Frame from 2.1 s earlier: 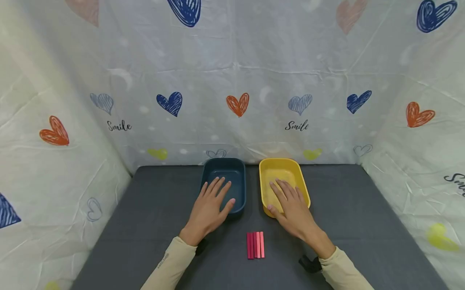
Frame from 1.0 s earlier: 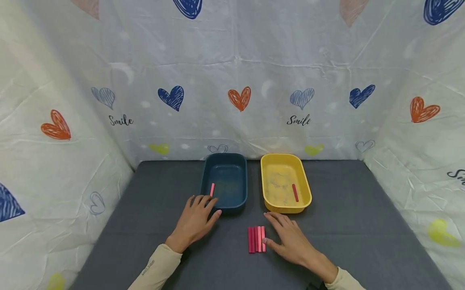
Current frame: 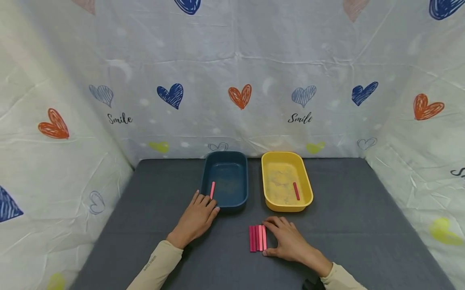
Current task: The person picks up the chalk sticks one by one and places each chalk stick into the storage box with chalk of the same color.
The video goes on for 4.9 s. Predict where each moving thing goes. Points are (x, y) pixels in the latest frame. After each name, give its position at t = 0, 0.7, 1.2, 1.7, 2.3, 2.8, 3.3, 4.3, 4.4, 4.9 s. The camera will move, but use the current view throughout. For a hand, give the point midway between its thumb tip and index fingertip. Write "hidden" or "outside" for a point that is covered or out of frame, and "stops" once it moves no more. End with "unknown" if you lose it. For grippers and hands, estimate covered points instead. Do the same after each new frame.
light pink chalk stick: (264, 238) (263, 229) (250, 202) (233, 185) (224, 179) (220, 182) (218, 186) (218, 190) stops
right hand: (248, 234) (247, 224) (235, 200) (218, 183) (209, 177) (205, 180) (203, 184) (202, 184) (202, 183) (204, 179)

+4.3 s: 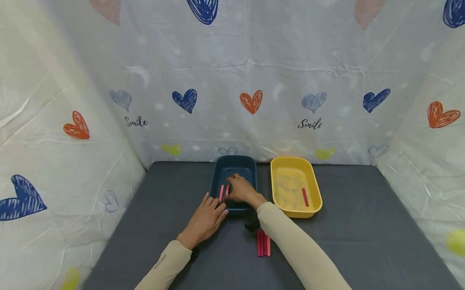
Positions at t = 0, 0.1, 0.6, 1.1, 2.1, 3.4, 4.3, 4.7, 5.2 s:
right hand: (211, 186) (212, 185) (214, 181) (225, 187) (237, 209) (251, 233) (253, 238) stops

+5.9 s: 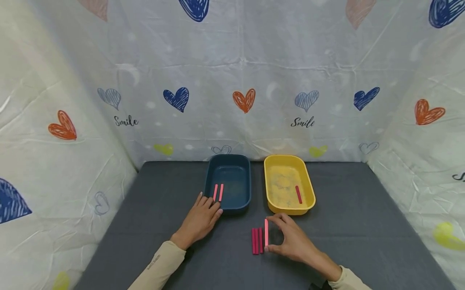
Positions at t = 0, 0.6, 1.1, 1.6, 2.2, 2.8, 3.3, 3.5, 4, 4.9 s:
light pink chalk stick: (267, 234) (262, 217) (252, 201) (243, 189) (236, 182) (230, 183) (227, 184) (227, 185) (225, 187) (225, 189)
right hand: (251, 230) (247, 214) (237, 199) (229, 187) (222, 179) (216, 180) (213, 182) (212, 182) (210, 184) (210, 188)

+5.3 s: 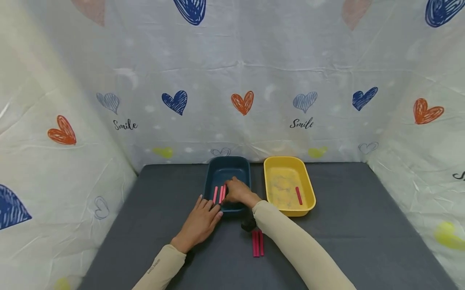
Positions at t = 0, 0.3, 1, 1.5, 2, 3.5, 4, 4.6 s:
right hand: (210, 191) (210, 191) (208, 184) (212, 183) (222, 187) (266, 200) (278, 202) (280, 205)

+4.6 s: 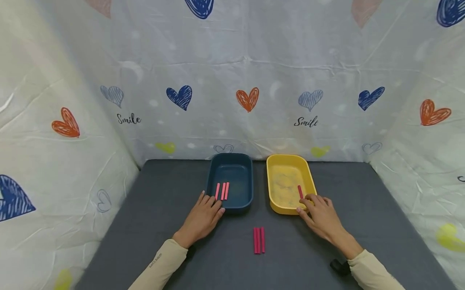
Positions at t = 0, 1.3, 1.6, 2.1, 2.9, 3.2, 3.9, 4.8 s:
left hand: (210, 206) (215, 201) (219, 201) (231, 213) (241, 234) stops

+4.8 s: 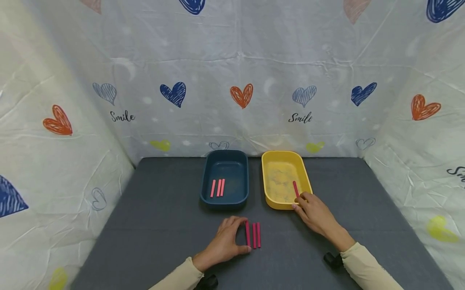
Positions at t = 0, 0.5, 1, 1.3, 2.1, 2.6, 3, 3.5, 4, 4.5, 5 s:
dark red chalk stick: (248, 234) (249, 228) (255, 220) (263, 215) (282, 192) (287, 185) (287, 185) (290, 184) (291, 185) stops
left hand: (235, 231) (237, 225) (243, 218) (250, 211) (268, 189) (273, 182) (273, 182) (276, 182) (278, 183) (278, 186) (277, 187)

